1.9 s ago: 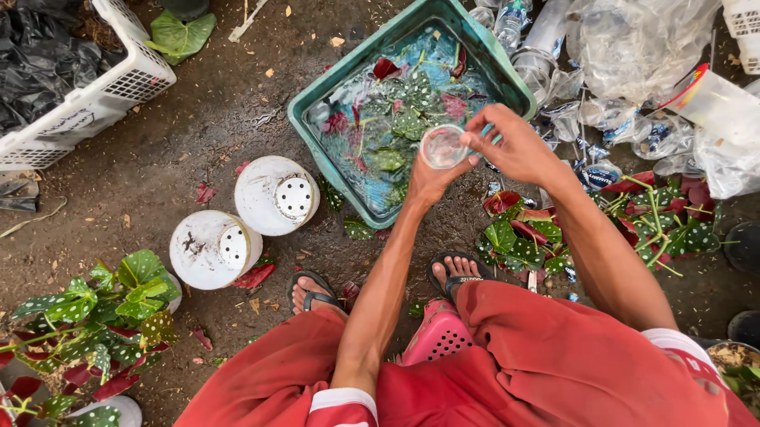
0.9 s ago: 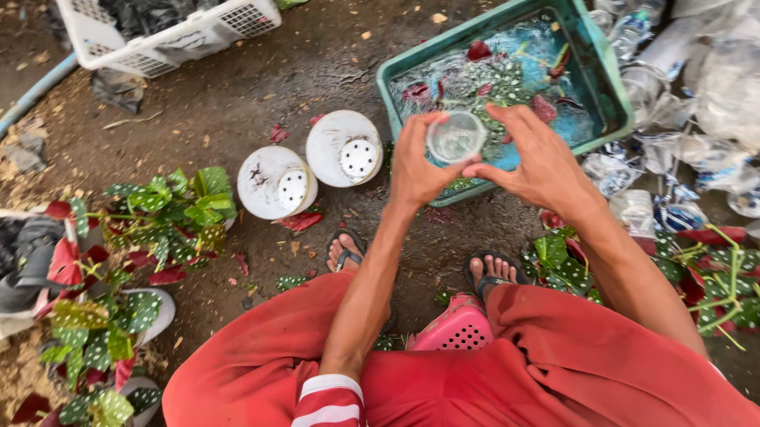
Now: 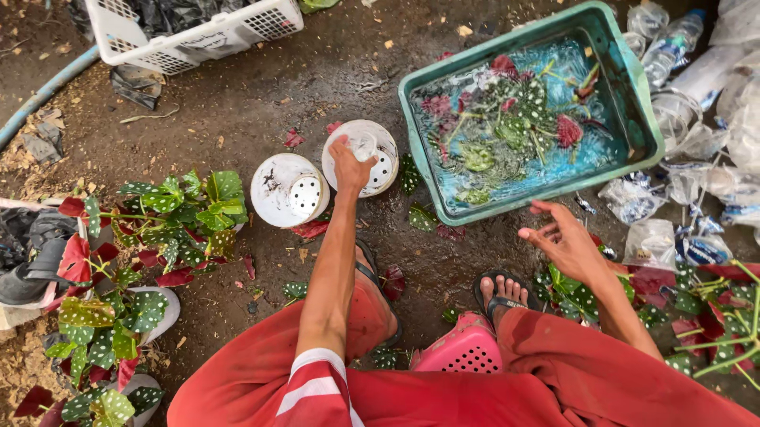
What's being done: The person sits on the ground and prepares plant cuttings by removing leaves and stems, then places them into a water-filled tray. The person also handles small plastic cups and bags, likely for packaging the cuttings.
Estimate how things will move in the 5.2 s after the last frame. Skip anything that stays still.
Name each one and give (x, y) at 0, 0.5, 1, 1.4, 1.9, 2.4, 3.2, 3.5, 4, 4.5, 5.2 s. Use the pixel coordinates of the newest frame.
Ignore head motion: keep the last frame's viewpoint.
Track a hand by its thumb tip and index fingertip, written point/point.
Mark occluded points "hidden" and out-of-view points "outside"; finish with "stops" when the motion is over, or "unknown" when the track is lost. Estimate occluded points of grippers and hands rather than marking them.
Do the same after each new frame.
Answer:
clear plastic cup: (360, 147) (363, 149) (388, 158) stops
clear plastic cup with blue printed seal: hidden hidden hidden hidden (712, 220) (627, 229) (615, 226) (624, 231) (626, 233) (625, 241) (619, 247)
left hand: (377, 158)/(345, 139) (378, 165)/(348, 128) (394, 152)/(359, 119) (536, 133)/(528, 115) (643, 183)/(646, 182) (616, 200)/(614, 219) (604, 197)/(600, 193) (615, 226)/(601, 216) (622, 232)/(606, 232) (632, 239)/(620, 220) (609, 248)/(595, 245)
right hand: (524, 236)/(534, 202) (534, 232)/(545, 203) (589, 219)/(592, 212) outside (744, 240)/(743, 232) (651, 239)/(651, 239) (633, 233)/(643, 227) (618, 233)/(641, 231) (627, 234)/(638, 235) (634, 246)/(642, 227) (635, 245)/(641, 243)

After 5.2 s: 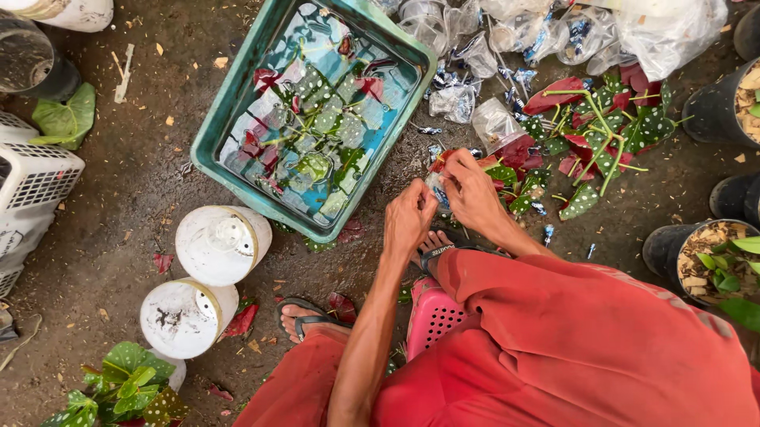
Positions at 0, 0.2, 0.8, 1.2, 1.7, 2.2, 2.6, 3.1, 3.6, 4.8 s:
clear plastic cup with blue printed seal: (437, 190) (439, 203) (443, 193) (440, 181) (441, 171) (440, 186) (446, 175) (427, 166) (378, 161) (437, 164)
left hand: (433, 194)/(424, 197) (431, 201)/(425, 207) (442, 203)/(424, 198) (427, 188)/(416, 201) (437, 180)/(427, 192) (435, 191)/(419, 199) (438, 194)/(425, 200) (416, 175)/(413, 190) (367, 175)/(364, 193) (426, 168)/(422, 165)
right hand: (444, 181)/(446, 178) (443, 193)/(439, 188) (438, 165)/(439, 168) (518, 118)/(520, 119) (444, 176)/(450, 163) (448, 195)/(448, 183) (461, 144)/(464, 145) (510, 100)/(516, 100) (390, 91)/(389, 88) (449, 163)/(456, 165)

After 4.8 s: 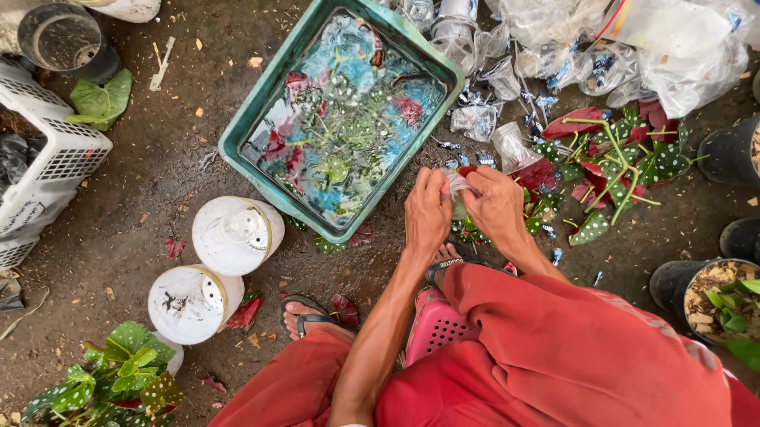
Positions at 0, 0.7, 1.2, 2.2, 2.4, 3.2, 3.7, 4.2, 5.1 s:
clear plastic cup with blue printed seal: (455, 185) (449, 174) (454, 174) (358, 204) (300, 204) (261, 226) (259, 219) (258, 207) (258, 207)
left hand: (443, 187)/(440, 184) (440, 182)/(432, 183) (441, 181)/(430, 192) (340, 212)/(320, 205) (260, 223)/(242, 206) (242, 252)/(216, 225) (249, 248)/(215, 223) (244, 224)/(206, 208) (449, 135)/(437, 111)
right hand: (466, 185)/(473, 188) (463, 180)/(471, 190) (464, 182)/(472, 193) (352, 245)/(327, 190) (295, 249)/(268, 191) (255, 254)/(240, 211) (262, 239)/(241, 205) (311, 196)/(312, 167) (525, 99)/(529, 94)

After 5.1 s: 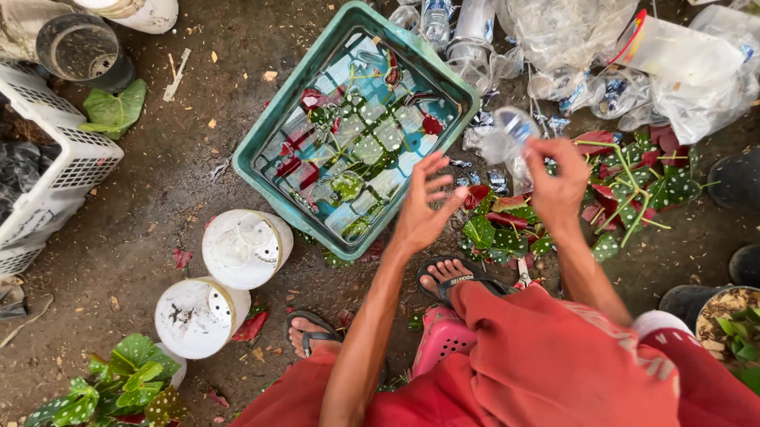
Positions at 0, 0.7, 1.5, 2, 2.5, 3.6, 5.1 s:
clear plastic cup with dark blue Summit seal: (508, 133) (422, 188) (456, 216) (454, 227) (457, 229) (451, 216) (437, 203)
left hand: (449, 186)/(437, 160) (385, 175)/(413, 170) (444, 208)/(435, 209) (444, 217)/(437, 219) (449, 222)/(440, 225) (443, 225)/(426, 219) (435, 221)/(428, 233)
right hand: (524, 151)/(528, 147) (450, 198)/(450, 200) (456, 204)/(470, 188) (458, 220)/(470, 201) (468, 215)/(477, 219) (469, 230)/(472, 236) (538, 219)/(541, 226)

